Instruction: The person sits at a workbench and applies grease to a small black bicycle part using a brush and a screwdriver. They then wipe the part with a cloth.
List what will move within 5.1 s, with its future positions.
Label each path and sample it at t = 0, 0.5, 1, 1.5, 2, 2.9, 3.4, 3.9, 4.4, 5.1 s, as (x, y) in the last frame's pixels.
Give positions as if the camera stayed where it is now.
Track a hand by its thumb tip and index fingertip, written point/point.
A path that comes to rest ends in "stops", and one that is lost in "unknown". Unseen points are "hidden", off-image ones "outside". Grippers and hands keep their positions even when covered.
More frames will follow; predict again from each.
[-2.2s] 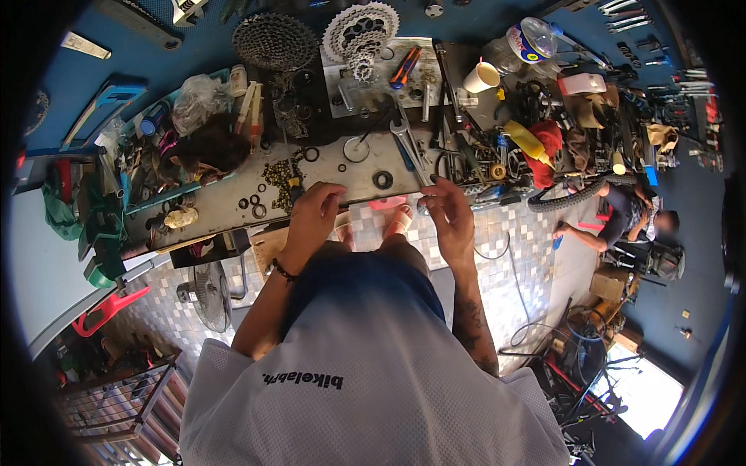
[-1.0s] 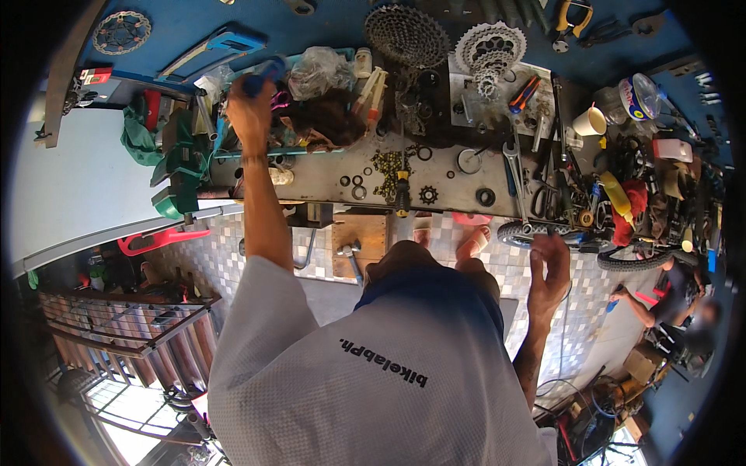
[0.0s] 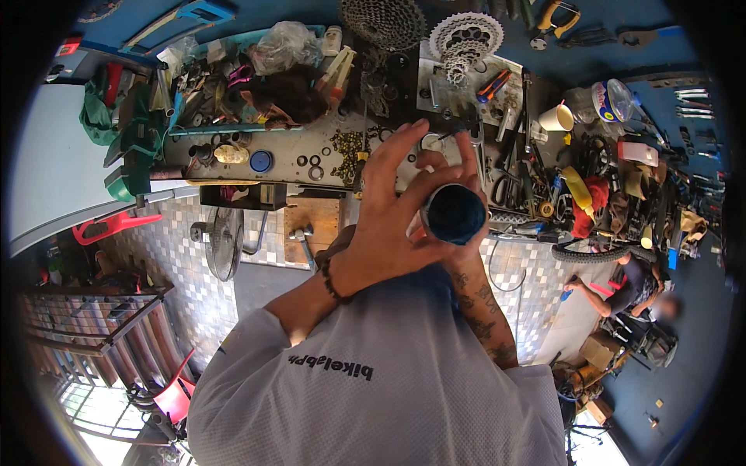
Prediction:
blue grease jar: (455, 214) (431, 173) (424, 156) (409, 142) (406, 177) (274, 164) (283, 163) stops
left hand: (442, 228)/(436, 158) (419, 179)/(428, 136) (412, 175)/(423, 128) (401, 164)/(409, 118) (396, 193)/(407, 150) (293, 170)/(266, 152) (270, 173)/(266, 143) (279, 174)/(262, 147) (279, 161)/(260, 132) (265, 110)/(265, 99)
right hand: (480, 176)/(464, 131) (424, 253)/(434, 180) (528, 194)/(445, 164) (530, 194)/(444, 173) (418, 237)/(426, 193) (444, 219)/(456, 176) (458, 226)/(474, 189) (457, 225)/(473, 188) (456, 221)/(471, 186) (275, 87)/(268, 98)

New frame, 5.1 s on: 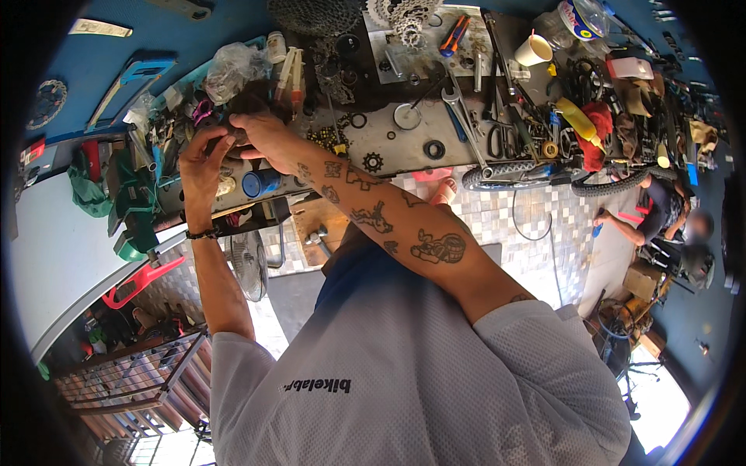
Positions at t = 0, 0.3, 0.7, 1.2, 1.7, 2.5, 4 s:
dark brown cloth: (242, 112) (245, 112) (229, 114) (233, 114) (228, 121) (123, 229) (534, 257)
small black ring-shaped bicycle part: hidden hidden hidden hidden (335, 157) (518, 175) (560, 241)
left hand: (230, 138)/(226, 128) (227, 144)/(226, 134) (230, 126)/(222, 120) (213, 134)/(203, 131) (212, 147)/(201, 150) (111, 309)/(96, 287) (525, 283)/(522, 248)
right hand: (230, 113)/(231, 124) (236, 133)/(253, 116) (357, 136)/(357, 120) (302, 108)/(300, 100) (333, 169)/(342, 149) (513, 183)/(525, 169) (551, 242)/(574, 240)

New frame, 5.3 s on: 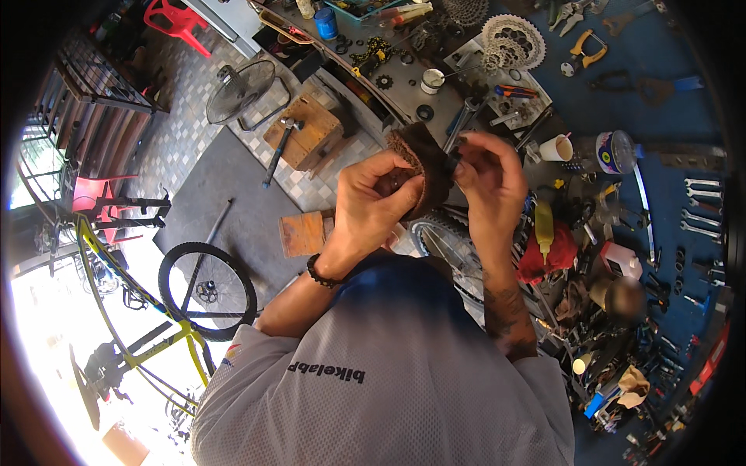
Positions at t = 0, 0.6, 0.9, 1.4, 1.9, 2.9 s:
dark brown cloth: (422, 169) (389, 176) (374, 165) (420, 166) (413, 169) (434, 181)
small black ring-shaped bicycle part: (453, 156) (394, 141) hidden hidden hidden hidden
left hand: (421, 182)/(421, 173) (367, 157)/(375, 129) (329, 145)/(342, 116) (389, 182)/(390, 163) (405, 192)/(410, 169) (434, 192)/(426, 183)
right hand: (449, 168)/(459, 145) (418, 205)/(420, 174) (443, 200)/(443, 182) (480, 173)/(494, 153) (441, 186)/(436, 175) (451, 180)/(457, 168)

